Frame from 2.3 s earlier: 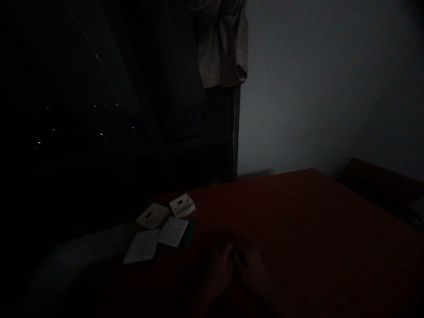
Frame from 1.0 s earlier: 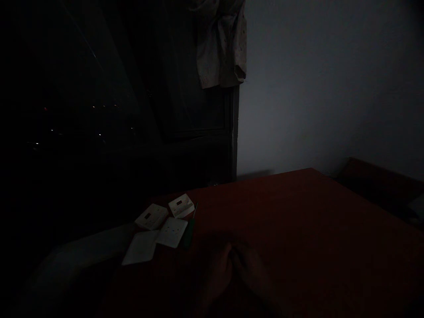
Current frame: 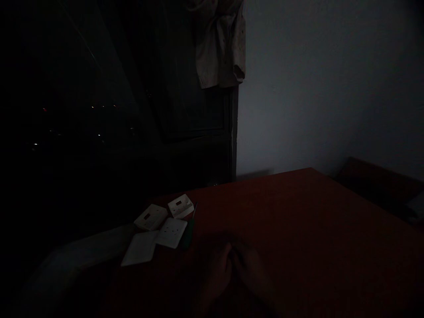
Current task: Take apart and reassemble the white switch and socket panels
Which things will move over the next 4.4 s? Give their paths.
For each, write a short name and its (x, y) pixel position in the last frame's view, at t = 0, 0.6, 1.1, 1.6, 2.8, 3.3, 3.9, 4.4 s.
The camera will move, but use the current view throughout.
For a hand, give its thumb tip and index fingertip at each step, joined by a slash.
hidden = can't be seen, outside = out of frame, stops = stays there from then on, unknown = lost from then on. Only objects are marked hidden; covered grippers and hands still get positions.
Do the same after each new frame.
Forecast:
green-handled screwdriver: (189, 228) (189, 228) (189, 228) (189, 228) (189, 228) (193, 227) (240, 229) (251, 226)
left hand: (226, 259)/(234, 246) (226, 259)/(235, 248) (227, 259)/(235, 248) (227, 259)/(235, 247) (192, 237)/(189, 231) (194, 239)/(189, 238) (237, 253)/(234, 241) (197, 214)/(194, 205)
right hand: (234, 252)/(223, 248) (234, 252)/(223, 248) (235, 253)/(224, 248) (234, 253)/(224, 250) (234, 252)/(223, 245) (234, 253)/(224, 248) (238, 242)/(232, 241) (253, 235)/(248, 231)

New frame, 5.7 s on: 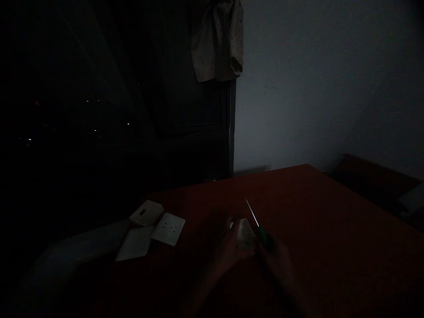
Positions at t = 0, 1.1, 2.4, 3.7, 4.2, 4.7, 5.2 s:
green-handled screwdriver: (259, 228) (262, 230) (260, 289) (276, 263) (268, 238) (265, 238) (260, 242)
white socket panel: (168, 229) (187, 227) (219, 248) (216, 252) (217, 253) stops
white square cover frame: hidden hidden (219, 248) (207, 239) (205, 229) (213, 219) (211, 218)
left hand: (251, 253)/(242, 220) (191, 235)/(188, 214) (220, 263)/(219, 233) (209, 250)/(208, 222) (206, 237)/(207, 213) (209, 227)/(220, 208) (216, 277)/(217, 238)
right hand: (256, 239)/(256, 233) (260, 242)/(259, 234) (272, 315)/(261, 286) (276, 275)/(274, 262) (266, 244)/(263, 243) (262, 245)/(261, 247) (259, 250)/(257, 250)

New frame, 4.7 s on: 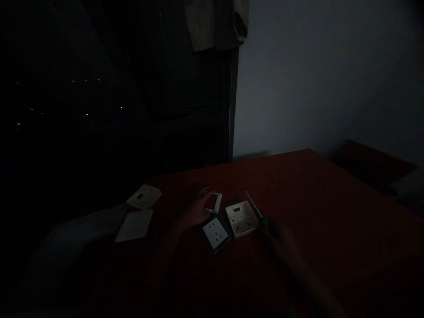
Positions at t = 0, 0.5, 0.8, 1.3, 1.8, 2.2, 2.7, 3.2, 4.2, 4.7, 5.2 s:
green-handled screwdriver: (262, 219) (258, 223) (255, 226) (260, 226) (258, 227) (257, 227) (256, 228) (256, 228) (259, 228) stops
white mounting box: (242, 218) (237, 223) (235, 226) (236, 230) (235, 230) (235, 231) (234, 231) stops
white socket panel: (215, 233) (212, 235) (208, 235) (232, 227) stops
left hand: (207, 210)/(218, 192) (214, 254)/(215, 220) (208, 250)/(208, 219) (236, 242)/(231, 211) (233, 244)/(232, 215) (230, 242)/(233, 217) (230, 242)/(233, 217) (229, 241)/(233, 218) (214, 232)/(216, 214) (174, 245)/(184, 238) (183, 236)/(193, 230)
right hand: (260, 225)/(259, 228) (257, 230)/(254, 230) (255, 234)/(251, 232) (257, 233)/(253, 240) (254, 235)/(252, 240) (254, 240)/(251, 241) (252, 240)/(250, 241) (251, 239)/(250, 240) (253, 238)/(252, 240) stops

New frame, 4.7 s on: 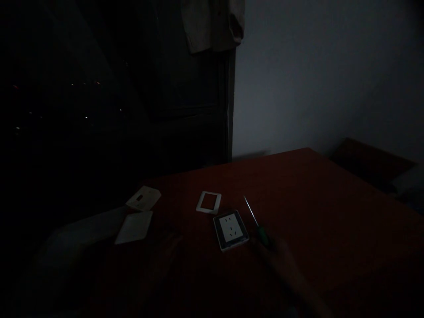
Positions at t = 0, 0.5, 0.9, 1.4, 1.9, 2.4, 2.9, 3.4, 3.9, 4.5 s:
green-handled screwdriver: (260, 228) (260, 228) (259, 227) (259, 227) (258, 227) (259, 227) (258, 227) (259, 227) (265, 211) (260, 205)
left hand: (174, 246)/(184, 239) (183, 237)/(193, 231) (206, 233)/(215, 229) (229, 225)/(235, 223) (237, 219)/(244, 220) (238, 222)/(245, 223) (238, 223)/(245, 224) (232, 226)/(237, 217) (232, 243)/(233, 217) (233, 244)/(233, 217)
right hand: (254, 238)/(254, 242) (254, 239)/(254, 243) (254, 238)/(254, 242) (254, 238)/(254, 242) (254, 238)/(252, 240) (254, 238)/(253, 241) (254, 238)/(253, 241) (254, 237)/(254, 243) (276, 230)/(265, 209) (263, 198)/(262, 186)

